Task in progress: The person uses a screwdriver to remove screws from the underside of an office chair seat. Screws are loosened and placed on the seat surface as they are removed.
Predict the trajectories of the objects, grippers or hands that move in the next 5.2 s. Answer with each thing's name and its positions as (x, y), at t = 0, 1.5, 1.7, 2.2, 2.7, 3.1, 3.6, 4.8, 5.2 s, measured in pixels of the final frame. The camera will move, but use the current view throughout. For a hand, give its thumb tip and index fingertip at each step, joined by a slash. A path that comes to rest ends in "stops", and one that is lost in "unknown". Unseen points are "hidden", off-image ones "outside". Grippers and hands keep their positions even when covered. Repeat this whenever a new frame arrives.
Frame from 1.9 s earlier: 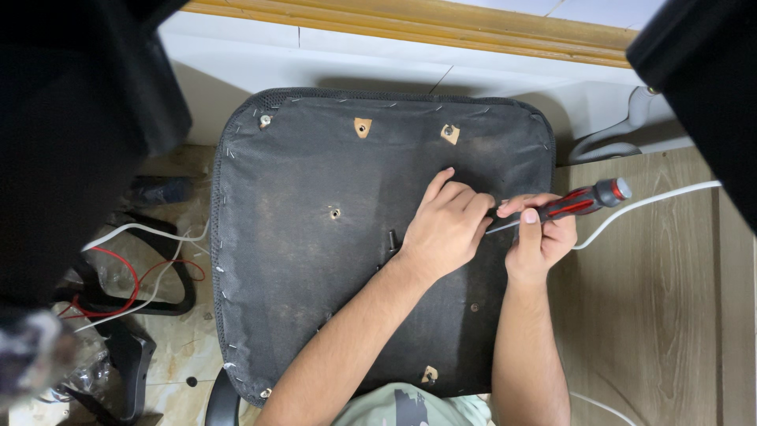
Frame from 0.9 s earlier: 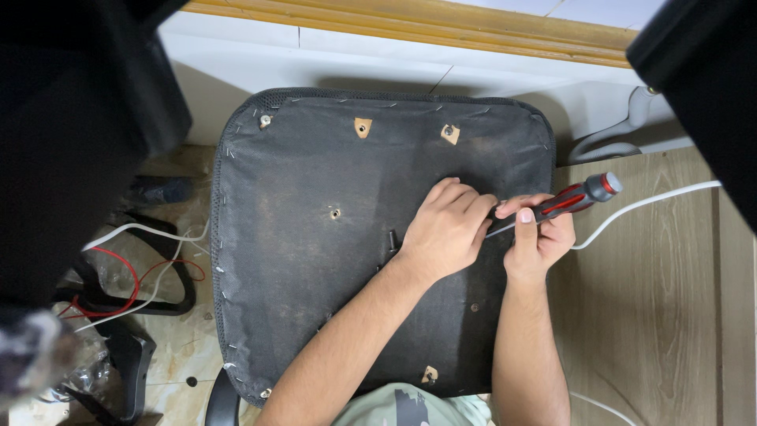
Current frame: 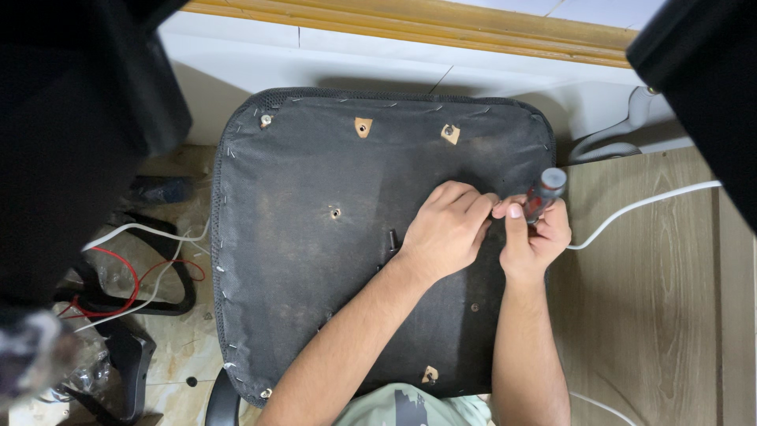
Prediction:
red and black screwdriver: (541, 198) (596, 229) (591, 233) (575, 239) (576, 233) (552, 207) (546, 214) (558, 209) (571, 206)
left hand: (482, 219)/(493, 205) (483, 216)/(495, 197) (480, 221)/(492, 201) (486, 222)/(490, 207) stops
right hand: (514, 203)/(521, 206) (576, 231)/(560, 210) (564, 234)/(558, 209) (533, 236)/(553, 195) (526, 223)/(532, 174) (499, 204)/(509, 188) (497, 210)/(507, 206) (520, 217)/(529, 202) (530, 223)/(552, 197)

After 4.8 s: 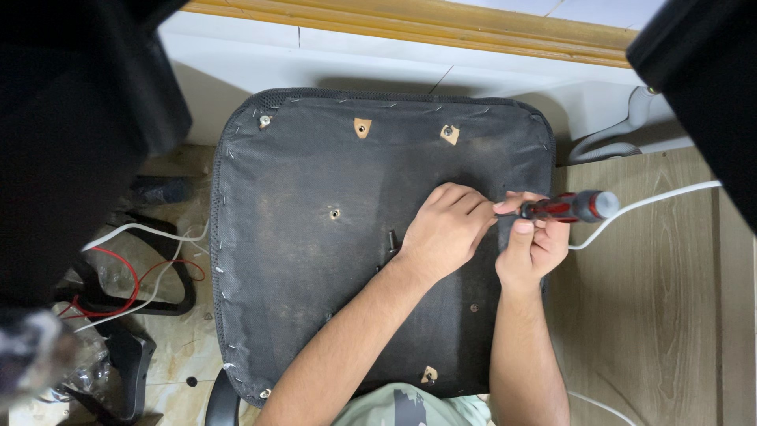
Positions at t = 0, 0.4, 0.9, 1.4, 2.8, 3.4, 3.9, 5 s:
red and black screwdriver: (558, 208) (571, 206) (575, 211) (569, 211) (556, 202) (553, 212) (560, 214) (564, 210)
right hand: (520, 217)/(529, 201) (530, 223)/(552, 196) (529, 215)/(561, 196) (527, 213)/(563, 194) (528, 217)/(539, 201) (516, 218)/(539, 205) (526, 219)/(545, 198) (521, 220)/(545, 198)

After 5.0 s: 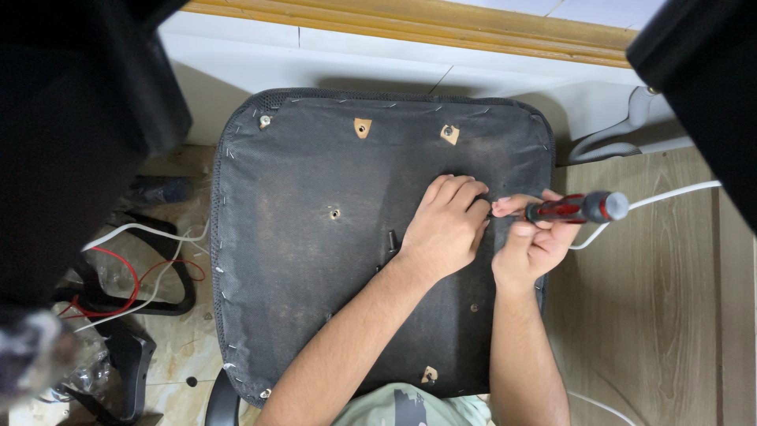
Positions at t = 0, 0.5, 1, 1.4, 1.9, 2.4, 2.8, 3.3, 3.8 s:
red and black screwdriver: (563, 211) (560, 213) (558, 218) (565, 214) (558, 213) (560, 220) (566, 214) (577, 230) (560, 234)

